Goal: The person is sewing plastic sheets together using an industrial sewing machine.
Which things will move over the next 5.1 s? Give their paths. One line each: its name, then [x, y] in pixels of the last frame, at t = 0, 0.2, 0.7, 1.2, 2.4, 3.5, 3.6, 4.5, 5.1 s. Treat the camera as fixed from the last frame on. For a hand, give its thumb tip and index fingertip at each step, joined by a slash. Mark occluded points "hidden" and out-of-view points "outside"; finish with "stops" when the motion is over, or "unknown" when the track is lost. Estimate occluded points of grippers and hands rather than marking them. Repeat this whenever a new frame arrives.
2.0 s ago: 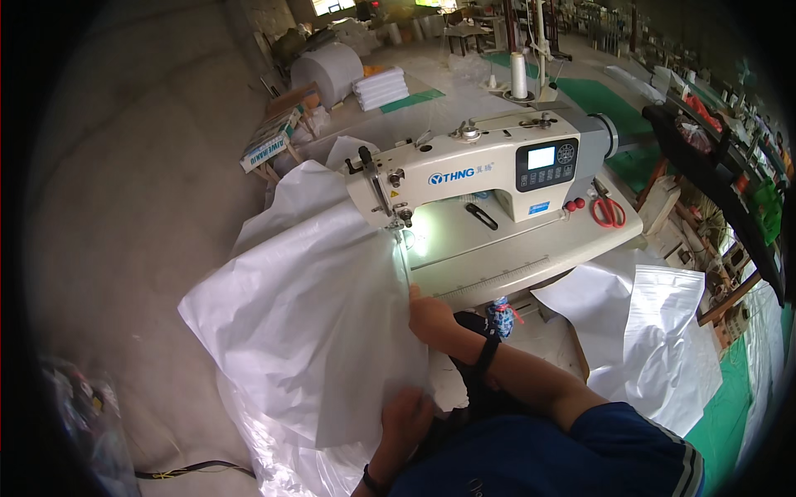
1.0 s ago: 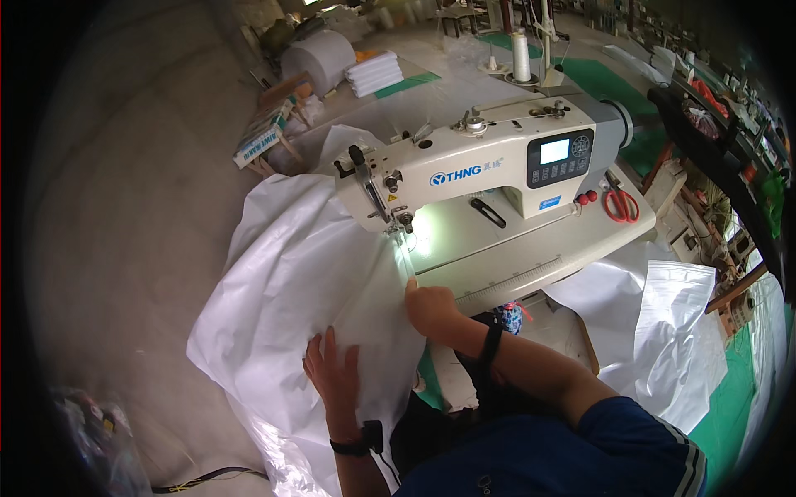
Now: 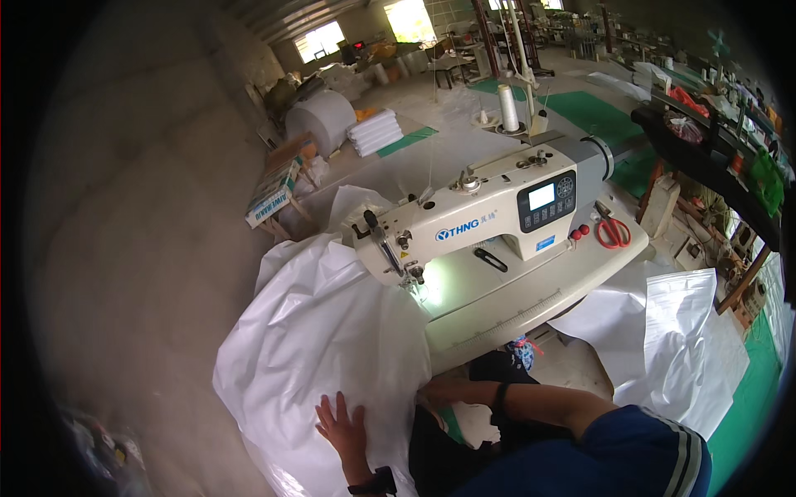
large white plastic sheeting: [323, 348] [322, 348] [316, 334] [325, 354] [340, 372] [334, 369] [333, 369] [331, 369] [318, 380]
left hand: [362, 410]/[340, 395] [333, 390]/[319, 374] [292, 345]/[291, 337] [327, 379]/[321, 368] [423, 381]/[406, 371] [369, 355]/[366, 336] [368, 355]/[364, 336] [302, 338]/[288, 319] [269, 382]/[257, 368]
right hand: [425, 400]/[418, 399] [390, 415]/[380, 407] [341, 400]/[328, 385] [391, 448]/[376, 434] [451, 377]/[453, 378] [430, 337]/[428, 319] [427, 331]/[427, 316] [426, 320]/[422, 303] [430, 317]/[430, 308]

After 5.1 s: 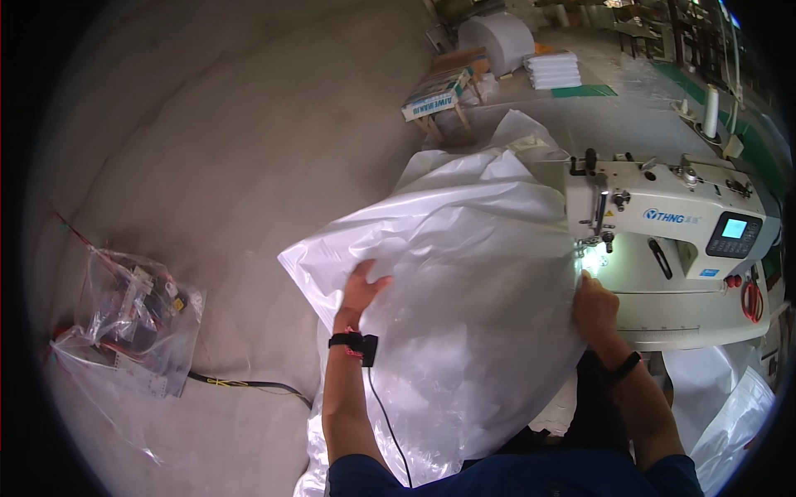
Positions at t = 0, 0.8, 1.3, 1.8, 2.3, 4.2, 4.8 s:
large white plastic sheeting: [442, 298] [463, 306] [455, 324] [460, 330] [471, 310] [472, 333] [476, 332]
left hand: [384, 280]/[377, 261] [364, 241]/[383, 228] [514, 449]/[517, 442] [478, 290]/[466, 268] [465, 287]/[453, 267] [491, 318]/[486, 306] [532, 355]/[526, 356]
right hand: [583, 286]/[586, 276] [580, 285]/[583, 282] [521, 373]/[528, 371] [521, 379]/[526, 377] [519, 363]/[516, 350] [523, 411]/[516, 400] [549, 388]/[549, 380]

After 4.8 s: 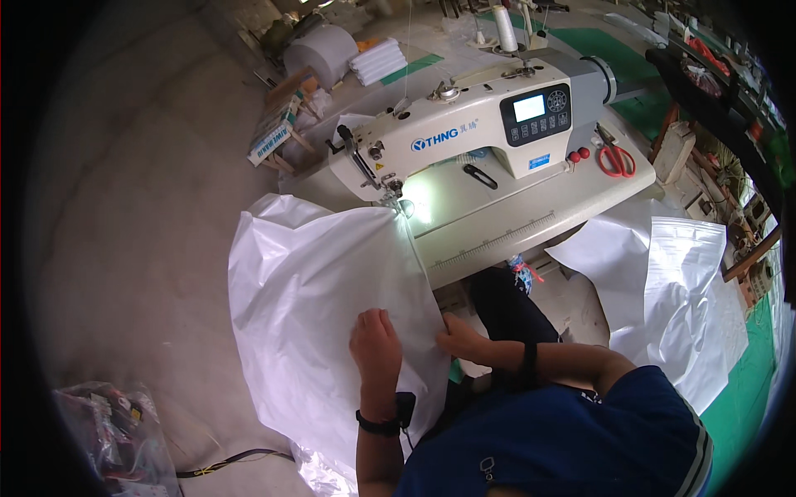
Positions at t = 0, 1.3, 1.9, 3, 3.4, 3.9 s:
left hand: [386, 313]/[384, 317] [365, 329]/[354, 312] [429, 322]/[423, 317] [445, 305]/[441, 297] [436, 306]/[434, 302] [438, 304]/[435, 305]
right hand: [437, 336]/[437, 329] [429, 303]/[427, 299] [430, 328]/[431, 328] [410, 221]/[415, 220] [407, 228]/[412, 226] [419, 271]/[420, 259]

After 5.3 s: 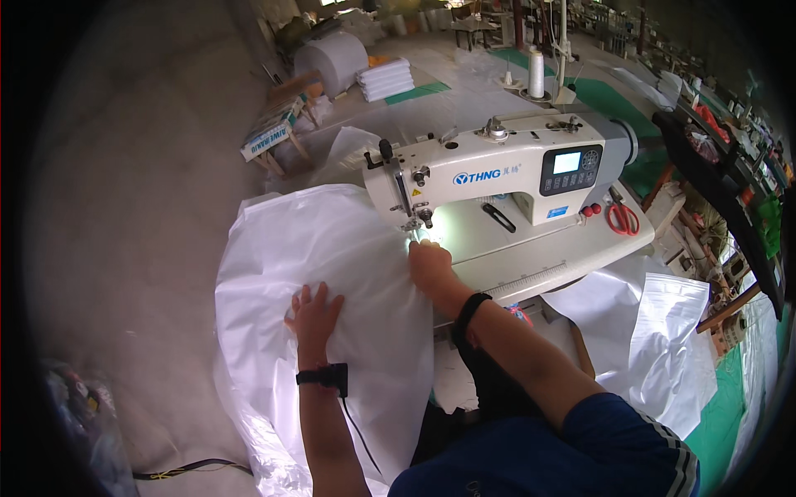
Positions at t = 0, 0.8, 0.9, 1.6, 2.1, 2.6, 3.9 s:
large white plastic sheeting: [323, 317] [314, 271] [314, 268] [318, 285] [308, 290] [300, 318] [317, 343]
left hand: [340, 302]/[321, 288] [305, 299]/[301, 283] [301, 285]/[301, 272] [263, 337]/[246, 319] [258, 318]/[258, 304] [272, 320]/[265, 313] [281, 366]/[272, 349]
right hand: [415, 258]/[417, 254] [369, 344]/[347, 332] [384, 311]/[344, 318] [327, 338]/[323, 336] [357, 447]/[335, 442] [365, 401]/[361, 407] [389, 413]/[390, 418]

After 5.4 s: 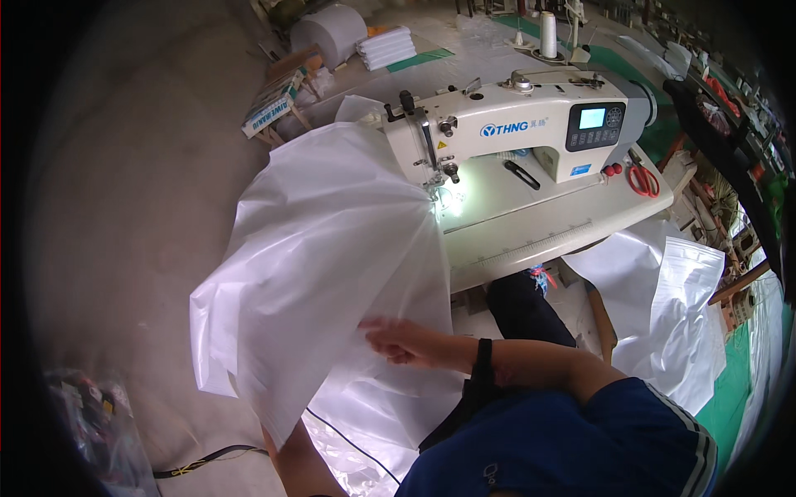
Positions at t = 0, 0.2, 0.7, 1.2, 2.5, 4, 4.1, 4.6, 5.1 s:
large white plastic sheeting: [330, 280] [330, 279] [337, 301] [340, 309] [341, 307] [348, 281] [347, 277] [340, 273] [338, 270]
left hand: [274, 355]/[271, 351] [271, 356]/[269, 353] [356, 400]/[353, 393] [421, 381]/[420, 377] [439, 410]/[436, 406] [462, 388]/[460, 390] [461, 378]/[459, 379] [459, 321]/[457, 321] [391, 317]/[382, 303]
right hand: [375, 341]/[365, 343] [439, 419]/[445, 422] [445, 373]/[441, 357] [451, 409]/[439, 408] [436, 440]/[434, 436] [453, 278]/[456, 247] [453, 278]/[456, 248] [457, 282]/[459, 252] [452, 262]/[452, 241]

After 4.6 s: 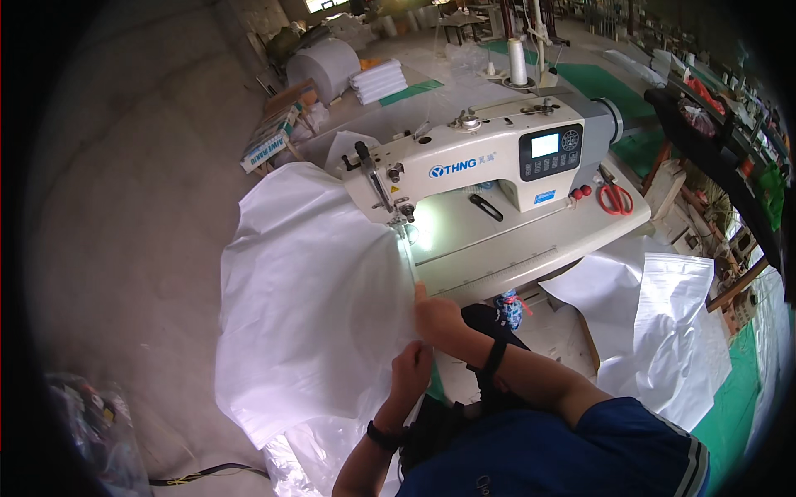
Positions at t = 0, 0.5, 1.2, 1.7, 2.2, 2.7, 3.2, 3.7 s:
large white plastic sheeting: [317, 304] [316, 302] [309, 291] [322, 289] [323, 300] [320, 309] [315, 303] [316, 315]
left hand: [426, 349]/[426, 349] [363, 345]/[354, 331] [300, 294]/[290, 282] [297, 278]/[291, 264] [317, 288]/[315, 284] [357, 329]/[356, 326] [345, 309]/[349, 322] [265, 345]/[259, 348]
right hand: [425, 313]/[428, 285] [421, 294]/[421, 274] [399, 314]/[412, 312] [410, 391]/[397, 389] [424, 334]/[418, 339] [432, 341]/[429, 346] [379, 280]/[373, 288] [452, 428]/[453, 437]

